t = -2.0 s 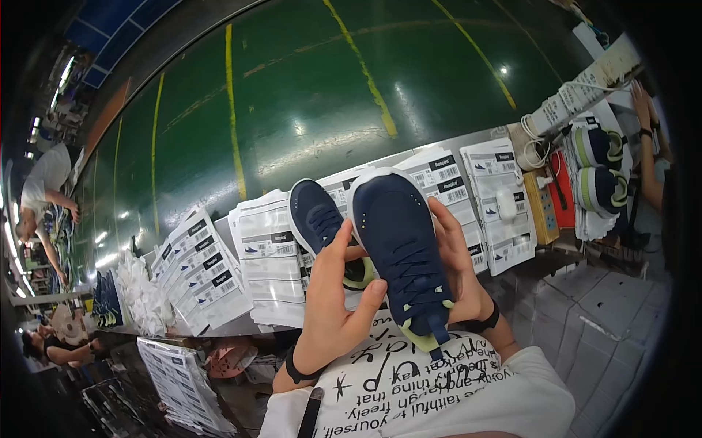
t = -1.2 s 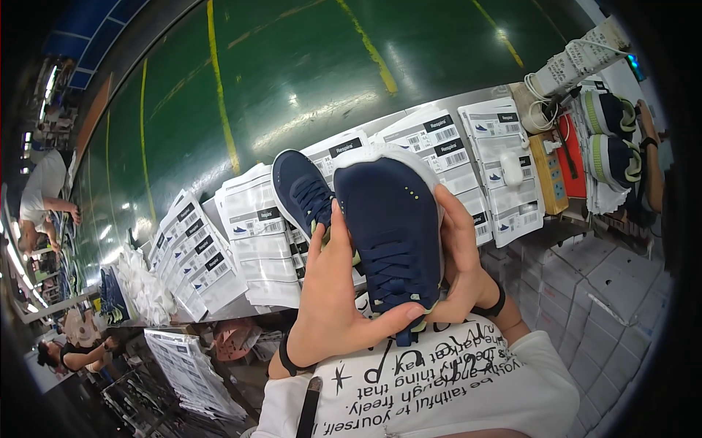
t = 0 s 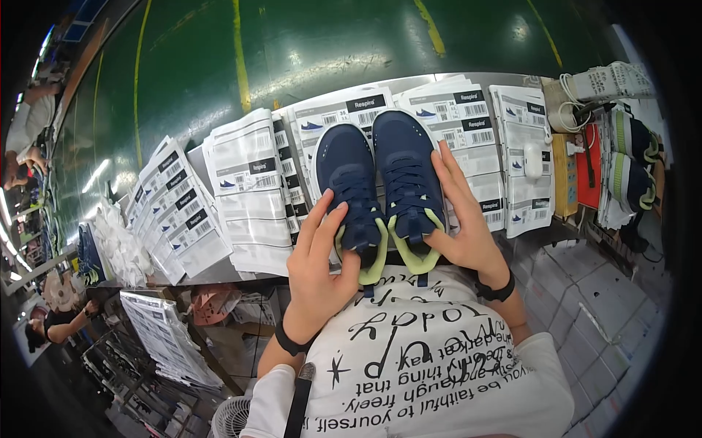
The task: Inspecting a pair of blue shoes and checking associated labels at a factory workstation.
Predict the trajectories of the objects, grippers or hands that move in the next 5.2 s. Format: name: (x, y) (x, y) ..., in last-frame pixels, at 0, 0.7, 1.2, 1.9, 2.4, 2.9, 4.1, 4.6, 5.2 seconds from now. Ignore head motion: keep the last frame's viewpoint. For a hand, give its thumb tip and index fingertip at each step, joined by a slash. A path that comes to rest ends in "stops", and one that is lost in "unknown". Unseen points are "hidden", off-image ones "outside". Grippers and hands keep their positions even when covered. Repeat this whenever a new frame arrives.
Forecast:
navy sneaker with lime lining: (409, 186) (423, 179) (427, 193) (431, 221) (488, 171) (555, 166) (511, 185) (460, 192) outside
navy sneaker with lime lining: (351, 197) (351, 189) (345, 201) (334, 182) (357, 211) (429, 226) (400, 239) (341, 202) (298, 35)
left hand: (345, 247)/(343, 206) (349, 222)/(352, 159) (335, 216)/(342, 164) (340, 231)/(310, 173) (318, 251)/(311, 183) (364, 262)/(373, 181) (362, 298)/(335, 223) (364, 224)/(365, 183) (277, 65)/(264, 38)
right hand: (423, 231)/(434, 155) (440, 196)/(417, 145) (447, 198)/(414, 151) (464, 209)/(465, 173) (513, 191)/(520, 152) (546, 208)/(548, 183) (507, 216)/(508, 178) (526, 225)/(531, 187) (357, 18)/outside

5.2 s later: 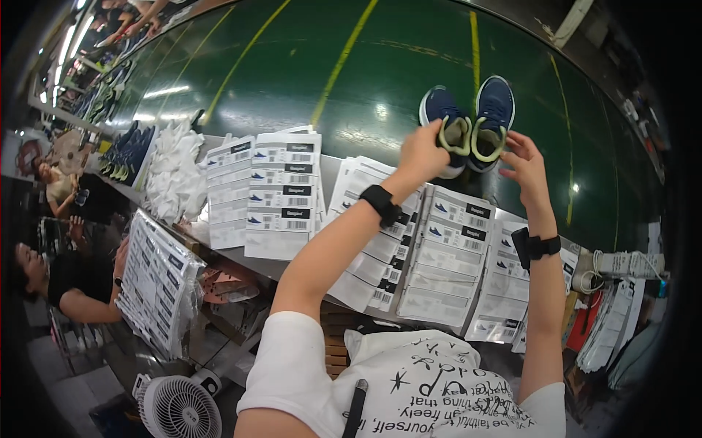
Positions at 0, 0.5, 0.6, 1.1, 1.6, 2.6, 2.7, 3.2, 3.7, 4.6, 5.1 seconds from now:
navy sneaker with lime lining: (493, 120) (505, 130) stops
white sheet of shoe labels: (282, 195) (285, 198) (287, 198) (284, 194) (280, 184) (274, 169) (312, 162) (390, 191) (402, 228) (291, 189) (335, 195)
barcode shoe label strip: (280, 221) (280, 221) (280, 221) (279, 216) (281, 223) (545, 145) (566, 140) stops
left hand: (441, 149)/(440, 120) (247, 221)/(242, 216) (251, 223)/(249, 222) (253, 223)/(253, 219) (243, 251)/(244, 249) (262, 239)/(248, 226) (289, 252)/(266, 239) (351, 283)/(332, 269) (359, 315)/(341, 292) (261, 226)/(251, 215) unknown
right hand: (503, 152)/(507, 131) (464, 180)/(460, 170) (407, 187)/(401, 178) (299, 187)/(313, 192) (311, 207)/(312, 212) (499, 129)/(507, 112) (441, 164)/(443, 131) (396, 217)/(406, 213) (412, 200)/(420, 194) (434, 232)/(447, 217) (461, 250)/(467, 241)

